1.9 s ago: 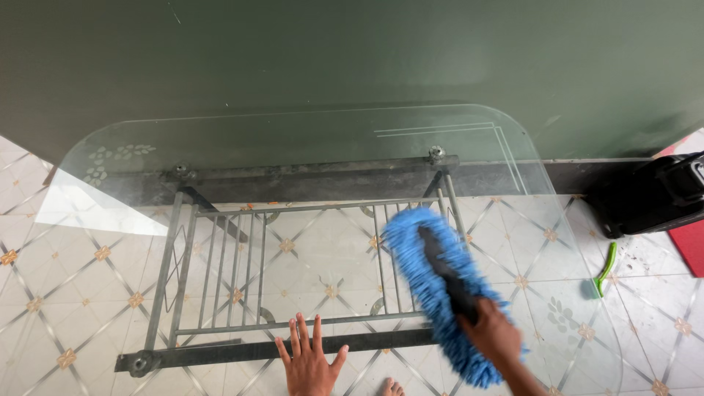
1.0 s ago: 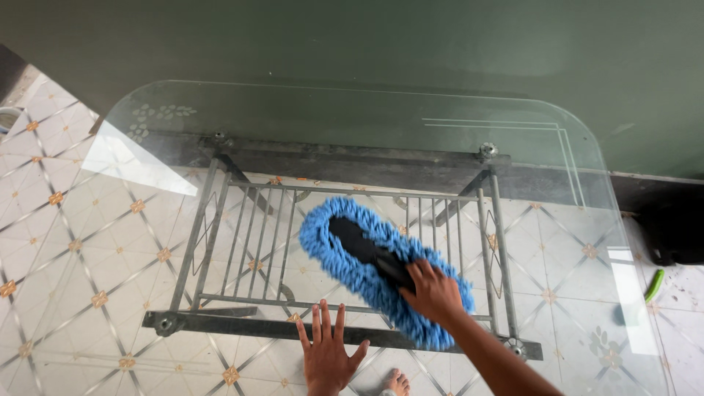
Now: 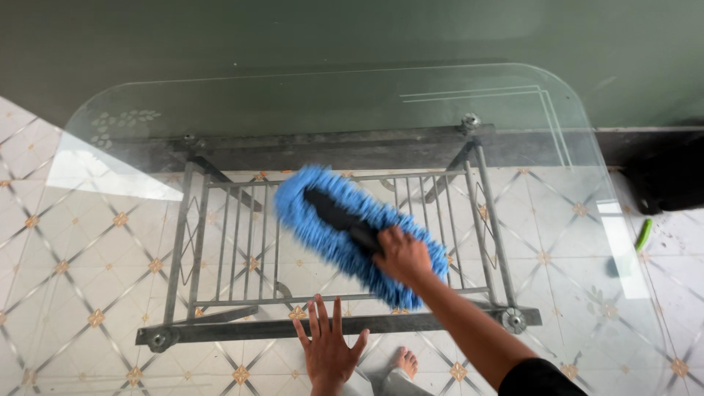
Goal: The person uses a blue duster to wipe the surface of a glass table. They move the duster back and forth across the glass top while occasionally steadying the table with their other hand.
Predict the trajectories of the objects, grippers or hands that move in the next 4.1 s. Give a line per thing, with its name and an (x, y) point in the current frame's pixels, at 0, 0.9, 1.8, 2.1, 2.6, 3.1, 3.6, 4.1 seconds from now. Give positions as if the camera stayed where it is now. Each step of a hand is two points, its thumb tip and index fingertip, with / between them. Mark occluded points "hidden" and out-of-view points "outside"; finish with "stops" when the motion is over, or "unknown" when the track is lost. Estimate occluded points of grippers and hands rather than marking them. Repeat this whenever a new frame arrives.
blue fluffy duster with black handle: (359, 233) (465, 211) (474, 272) (329, 312) (434, 307) (275, 323) (336, 290) (134, 353)
left hand: (366, 328)/(335, 294) (369, 322)/(338, 293) (313, 358)/(305, 318) (250, 338)/(228, 307) (244, 347)/(219, 314) (215, 352)/(202, 325) (163, 366)/(147, 341) (63, 366)/(51, 342)
right hand: (375, 260)/(387, 239) (467, 239)/(486, 225) (458, 297)/(486, 297) (334, 345)/(353, 325) (423, 337)/(451, 333) (286, 357)/(301, 328) (329, 320)/(355, 312) (148, 383)/(167, 349)

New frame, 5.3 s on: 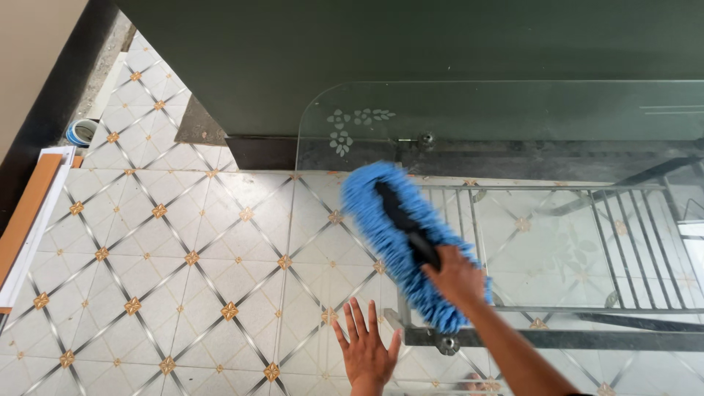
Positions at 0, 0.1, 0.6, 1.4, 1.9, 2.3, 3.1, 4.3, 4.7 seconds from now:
blue fluffy duster with black handle: (412, 242) (452, 213) (374, 162) (428, 187) (533, 258) (477, 270) (552, 322) (675, 375) outside
left hand: (399, 329)/(368, 299) (398, 332)/(367, 303) (400, 332)/(369, 301) (399, 335)/(369, 304) (393, 331)/(369, 303) (402, 333)/(376, 304) (448, 324)/(415, 300) (601, 369)/(573, 325) (619, 385)/(581, 332)
right hand: (423, 267)/(439, 249) (456, 237)/(479, 232) (381, 186)/(397, 171) (430, 214)/(448, 197) (535, 288)/(562, 278) (485, 303)/(505, 285) (550, 353)/(571, 345) outside outside

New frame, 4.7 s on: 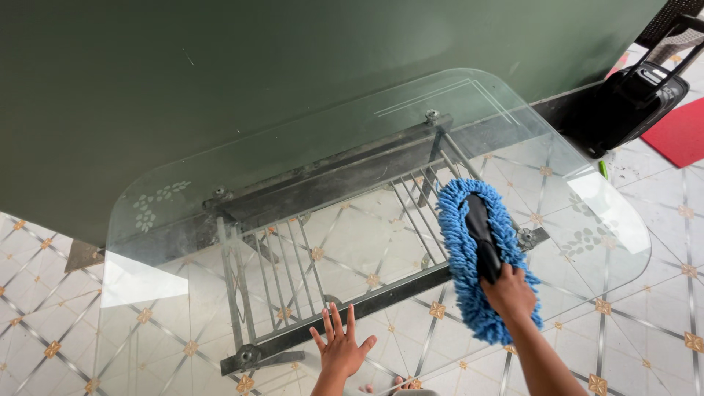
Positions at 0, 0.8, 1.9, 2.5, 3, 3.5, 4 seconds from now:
blue fluffy duster with black handle: (486, 256) (482, 294) (577, 202) (509, 201) (495, 131) (499, 149) (454, 122)
left hand: (376, 337)/(349, 305) (381, 340)/(355, 307) (430, 274)/(401, 255) (435, 267)/(409, 244) (437, 268)/(408, 247) (439, 268)/(410, 246) (443, 275)/(412, 251)
right hand: (481, 279)/(503, 270) (497, 327)/(513, 305) (570, 219)/(594, 217) (529, 220)/(538, 208) (495, 150)/(510, 141) (505, 167)/(520, 160) (459, 141)/(472, 128)

